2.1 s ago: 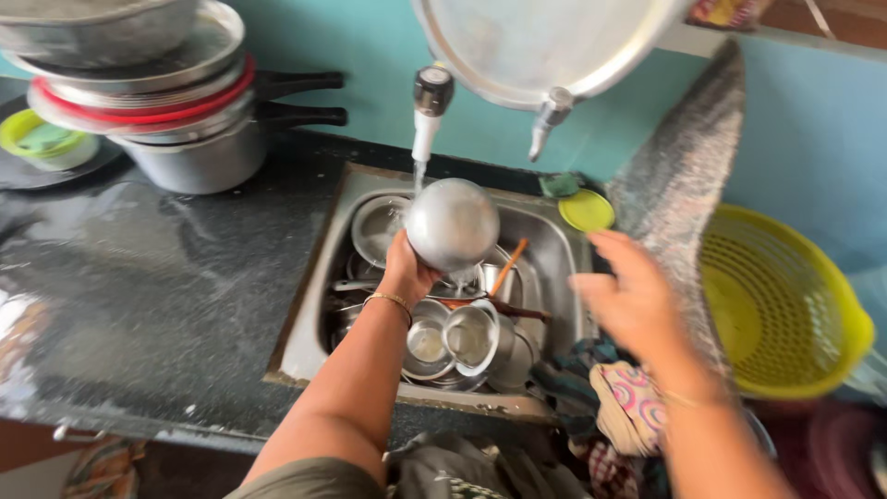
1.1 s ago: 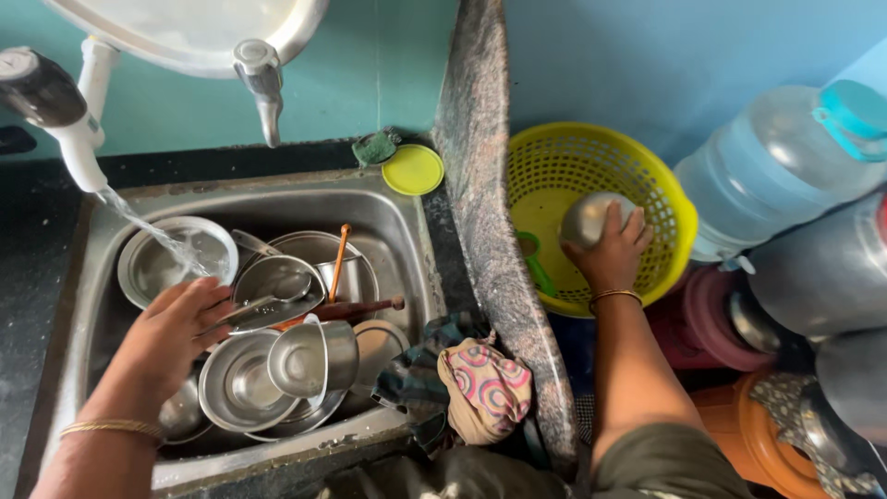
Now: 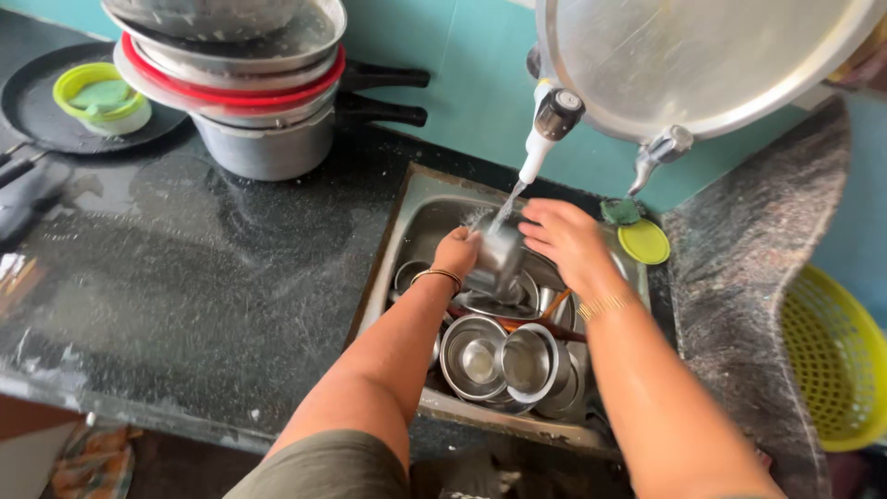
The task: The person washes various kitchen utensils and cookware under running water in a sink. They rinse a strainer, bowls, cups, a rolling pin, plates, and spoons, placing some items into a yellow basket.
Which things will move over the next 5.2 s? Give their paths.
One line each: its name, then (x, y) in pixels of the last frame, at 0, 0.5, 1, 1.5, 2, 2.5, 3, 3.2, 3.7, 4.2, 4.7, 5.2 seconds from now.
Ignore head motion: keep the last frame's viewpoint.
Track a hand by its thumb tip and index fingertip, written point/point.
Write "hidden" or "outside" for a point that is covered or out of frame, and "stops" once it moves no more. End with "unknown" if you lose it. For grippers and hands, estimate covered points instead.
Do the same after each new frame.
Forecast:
wide aluminium pot: (495, 258) (490, 245) (495, 250) (488, 238) (486, 209) (492, 231) (490, 264) (501, 230) (479, 246) (504, 247) (491, 252) (471, 272)
small rounded steel pot: (417, 354) (417, 354) (417, 354) (417, 354) (417, 354) (417, 354) (417, 354) (417, 354) (417, 354) (417, 354) (419, 362) (450, 334)
left hand: (486, 228)/(484, 238) (499, 198)/(504, 203) (478, 198)/(481, 220) (424, 210)/(448, 211) (449, 194)/(481, 203) (441, 205)/(468, 205) (411, 204)/(416, 209) (408, 255)/(397, 216) (413, 267)/(397, 225) (412, 269)/(398, 228) (434, 337)/(422, 334) (467, 247)/(487, 250)
right hand: (540, 207)/(528, 197) (500, 203)/(494, 185) (485, 217)/(520, 212) (519, 212)/(504, 212) (443, 247)/(450, 246) (452, 254)/(465, 256) (479, 291)/(471, 286) (492, 281)/(488, 282) (479, 278)/(471, 276) (492, 293)/(484, 289) (484, 291)/(489, 268) (524, 282)/(514, 251)

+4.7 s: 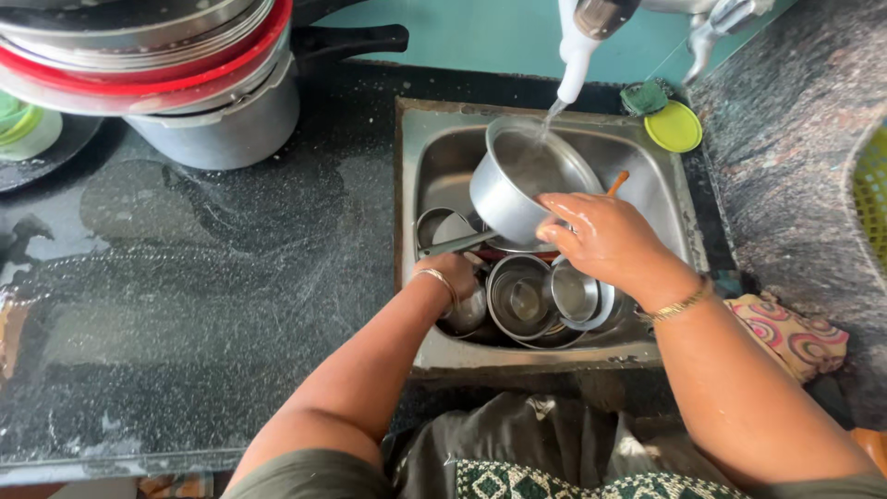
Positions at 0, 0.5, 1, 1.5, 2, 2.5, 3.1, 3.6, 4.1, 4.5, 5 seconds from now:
wide aluminium pot: (534, 180) (533, 224) outside outside hidden hidden hidden hidden hidden hidden hidden
small rounded steel pot: (464, 305) (509, 278) (561, 247) (604, 232) (547, 151) (524, 130) (543, 140) (557, 146) (535, 176) (516, 153) (531, 159)
left hand: (478, 280)/(462, 278) (509, 183)/(531, 181) (509, 234)/(512, 209) (558, 190)/(550, 185) (532, 179)/(520, 166) (543, 124)/(520, 141) (494, 111)/(499, 141) (520, 121)/(525, 144) (481, 148)/(497, 155) (458, 150)/(480, 149) (491, 139)/(506, 140)
right hand: (543, 233)/(542, 204) (614, 226)/(589, 187) outside outside (708, 222)/(702, 208) (506, 160)/(498, 132) (518, 162)/(528, 136) (516, 187)/(520, 128) (558, 144)/(521, 161) (493, 171)/(497, 172) (491, 178)/(491, 178)

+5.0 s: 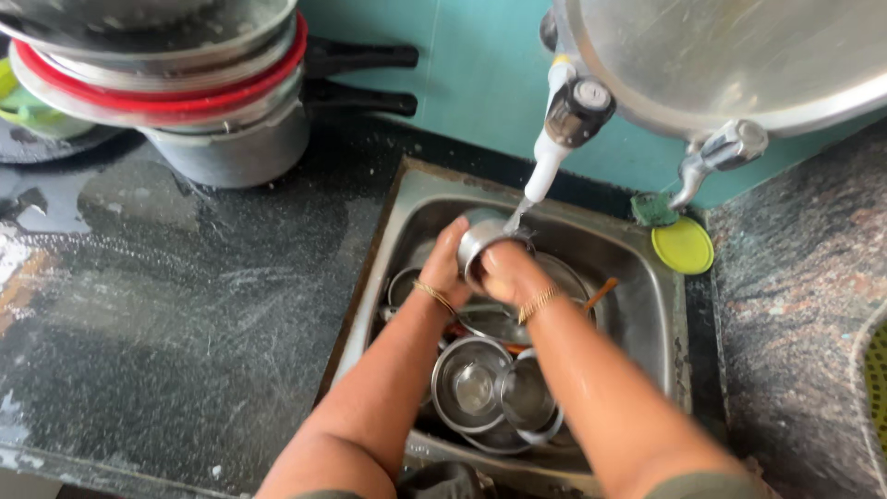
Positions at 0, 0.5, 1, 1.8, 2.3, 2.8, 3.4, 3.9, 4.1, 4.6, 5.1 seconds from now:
small rounded steel pot: (491, 247) (476, 233) (489, 233) (487, 265) (530, 314) hidden hidden hidden hidden hidden hidden
small steel bowl: (492, 319) (492, 319) (492, 319) (482, 327) (484, 303) (486, 277) (495, 245) (455, 231) (491, 270) (466, 234) (493, 242)
left hand: (469, 216)/(489, 219) (477, 221)/(449, 215) (468, 260)/(481, 269) (486, 319)/(486, 317) (508, 304)/(509, 301) (504, 250)/(493, 254) (489, 328)/(518, 274) (478, 284)/(485, 255) (490, 291)/(497, 270) (496, 270)/(503, 243) (489, 224)/(492, 237)
right hand: (461, 254)/(464, 253) (470, 266)/(467, 257) (488, 274)/(504, 262) (520, 265)/(510, 261) (572, 288)/(544, 282) unknown

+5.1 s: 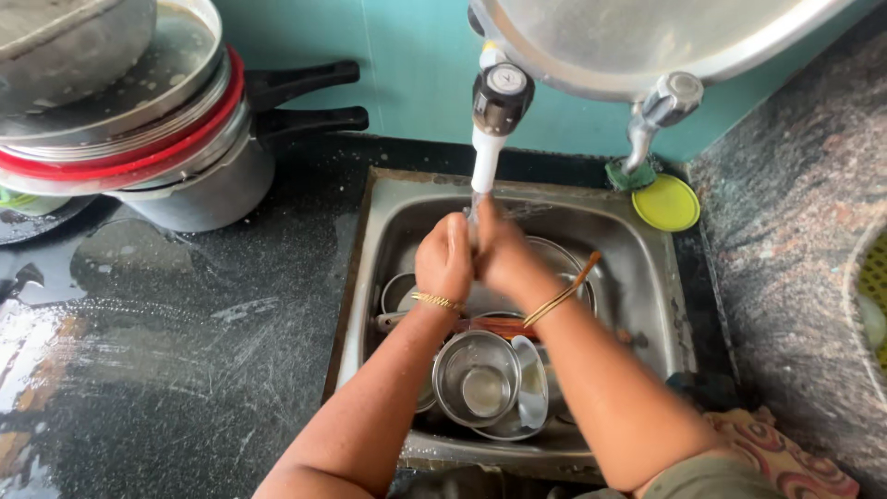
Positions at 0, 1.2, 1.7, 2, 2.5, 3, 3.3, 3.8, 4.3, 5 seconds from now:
small steel bowl: (473, 233) (684, 277) outside hidden hidden hidden hidden hidden hidden hidden
small steel bowl: (478, 380) (478, 380) (475, 380) (489, 258) (476, 234) (432, 218) (451, 223) (451, 223) (474, 227) (534, 309)
left hand: (460, 216)/(468, 229) (491, 363)/(493, 337) (462, 377)/(468, 376) (463, 232)/(475, 242) (481, 251)/(476, 249) (463, 266)/(465, 244) (477, 268)/(479, 252) (458, 207)/(466, 205) (445, 266)/(444, 234) (445, 358)/(463, 359)
right hand: (462, 247)/(477, 197) (666, 330)/(734, 239) outside unknown

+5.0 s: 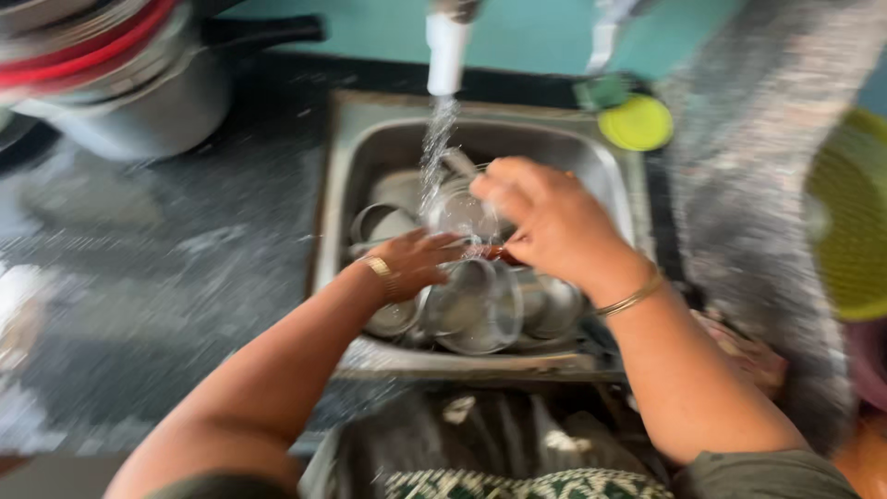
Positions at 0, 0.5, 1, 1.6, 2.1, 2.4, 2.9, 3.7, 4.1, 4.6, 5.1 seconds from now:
small steel bowl: (502, 211) (849, 254) hidden hidden hidden hidden hidden hidden hidden hidden hidden
shallow flat-bottomed steel bowl: (462, 302) (438, 184) (443, 156) (424, 132) (427, 151) (411, 176) (442, 201) (413, 180) (447, 149) (452, 163) (761, 138)
wooden rolling pin: (485, 252) (485, 252) (485, 252) (485, 252) (485, 252) (485, 252) (485, 252) (485, 252) (485, 252) (485, 252) (464, 267)
left hand: (422, 281)/(440, 282) (432, 175)/(438, 184) (390, 125)/(422, 127) (407, 128)/(431, 141) (441, 170)/(430, 175) (451, 218)/(458, 179) (469, 220)/(470, 174) (465, 220)/(463, 177) (453, 158)/(459, 164) (407, 143)/(432, 158) (425, 295)/(400, 293)
right hand: (512, 236)/(484, 181) (855, 215)/(880, 231) (516, 186)/(508, 173) (433, 117)/(425, 106) (457, 163)/(444, 177) (476, 133)/(458, 124) (453, 140)/(438, 151) (470, 135)/(447, 150) (472, 132)/(459, 117) (481, 122)/(475, 115) (797, 121)/(803, 128)

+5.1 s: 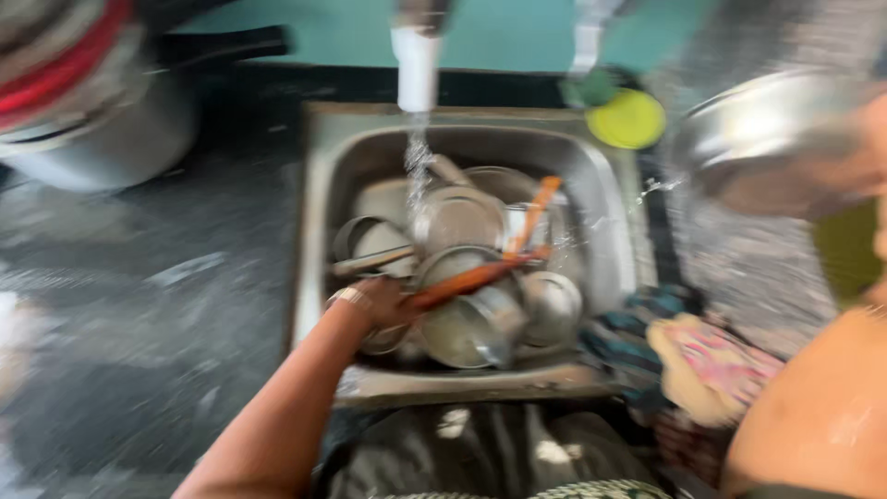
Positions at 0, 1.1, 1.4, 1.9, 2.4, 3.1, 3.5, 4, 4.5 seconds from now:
shallow flat-bottomed steel bowl: (769, 146) (826, 254) (826, 254) (826, 254) (826, 254) hidden hidden hidden hidden
wooden rolling pin: (457, 284) (429, 136) (271, 96) (333, 97) (373, 98) (542, 158) outside hidden hidden
small rimmed aluminium pot: (492, 322) (492, 322) (492, 322) (492, 322) (492, 322) (492, 322) (469, 321) (440, 249) (399, 162)
left hand: (418, 313)/(392, 310) (374, 84)/(399, 100) (222, 64)/(297, 97) (408, 113)/(392, 113) (407, 78)/(367, 65) (347, 147)/(376, 169) (502, 341)/(471, 305) (454, 229)/(433, 218) (384, 115)/(412, 133)
right hand: (812, 133)/(818, 139) (475, 193)/(485, 161) (385, 162)/(398, 133) (419, 175)/(427, 135) (429, 206)/(443, 153) (595, 239)/(632, 246) (881, 215)/(873, 227) outside (411, 183)/(400, 128)

